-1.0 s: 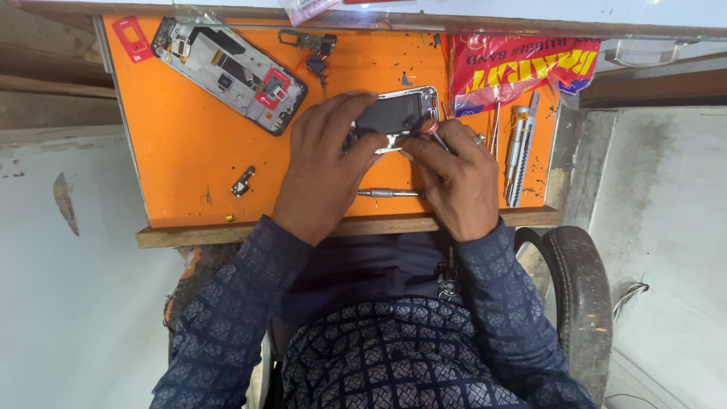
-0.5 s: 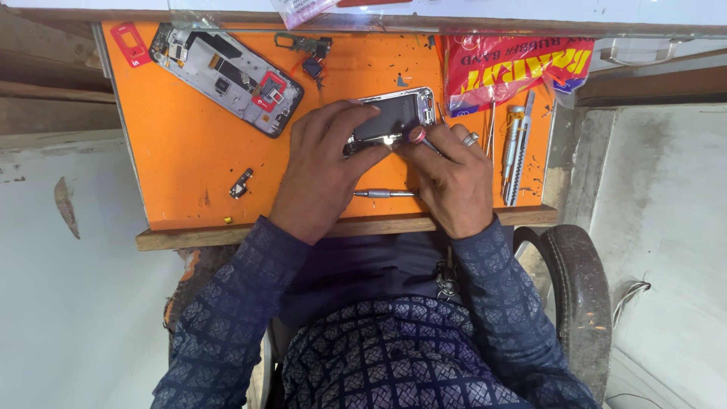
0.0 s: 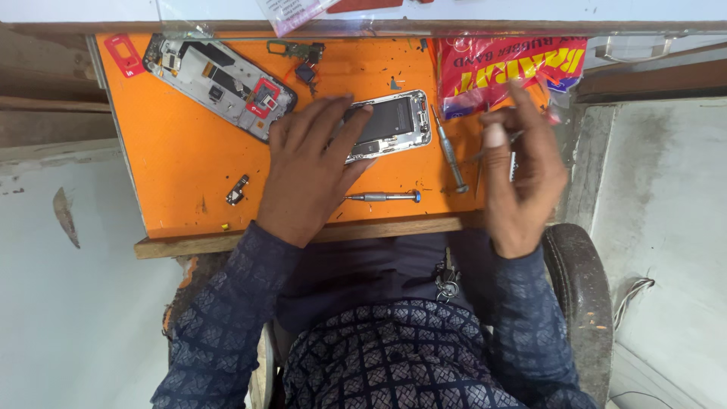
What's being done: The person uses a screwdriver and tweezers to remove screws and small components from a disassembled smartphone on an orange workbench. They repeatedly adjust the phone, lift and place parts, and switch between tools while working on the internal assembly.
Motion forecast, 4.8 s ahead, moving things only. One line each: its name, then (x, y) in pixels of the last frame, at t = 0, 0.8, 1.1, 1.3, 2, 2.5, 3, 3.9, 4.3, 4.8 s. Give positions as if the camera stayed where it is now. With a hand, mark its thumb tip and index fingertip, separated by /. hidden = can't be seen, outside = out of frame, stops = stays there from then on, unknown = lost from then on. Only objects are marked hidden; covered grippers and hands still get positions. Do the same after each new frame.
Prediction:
opened white smartphone chassis with black battery: (378, 126) (380, 127) (379, 128) (375, 131) (371, 131) (380, 125) (408, 110) (421, 126) (417, 97) (532, 42)
precision screwdriver with red cap: (500, 143) (503, 132) (489, 147) (471, 152) (470, 149) (499, 127) (492, 126) (481, 143) (491, 140) hidden
left hand: (367, 165)/(365, 111) (368, 168)/(356, 106) (369, 170)/(355, 108) (367, 173)/(351, 109) (360, 175)/(342, 93) (369, 165)/(325, 53) (374, 107)/(371, 33) (380, 143)/(404, 106) (386, 107)/(395, 41) (447, 76)/outside
right hand: (490, 126)/(512, 86) (483, 146)/(537, 106) (478, 161)/(492, 127) (457, 156)/(466, 147) (466, 152)/(477, 149) (509, 123)/(524, 123) (504, 118)/(543, 83) (498, 143)/(528, 118) (502, 133)/(509, 102) (534, 154)/(523, 128)

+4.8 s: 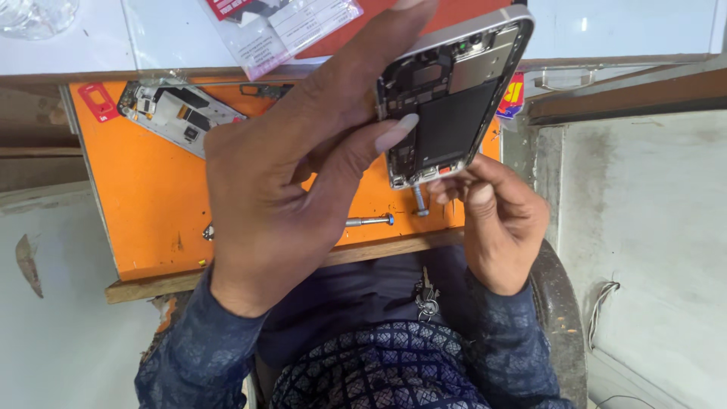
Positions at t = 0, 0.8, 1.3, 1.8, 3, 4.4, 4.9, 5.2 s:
opened white smartphone chassis with black battery: (452, 100) (527, 181) (510, 172) (472, 145) (334, 141) (335, 165) (345, 160) (343, 161)
precision screwdriver with blue cap: (366, 220) (366, 220) (366, 220) (366, 220) (366, 220) (350, 232) (398, 221) (418, 203)
left hand: (381, 134)/(375, 40) (404, 212)/(490, 155) (397, 187)/(471, 143) (406, 165)/(437, 105) (268, 121)/(321, 90) (316, 159)/(287, 146) (320, 162)/(306, 151) (359, 218)/(360, 148)
right hand: (475, 186)/(464, 164) (465, 188)/(464, 184) (458, 191)/(457, 183) (460, 192)/(453, 181) (425, 174)/(429, 161) (389, 241)/(393, 222) (414, 223)/(413, 206) (430, 203)/(453, 172)

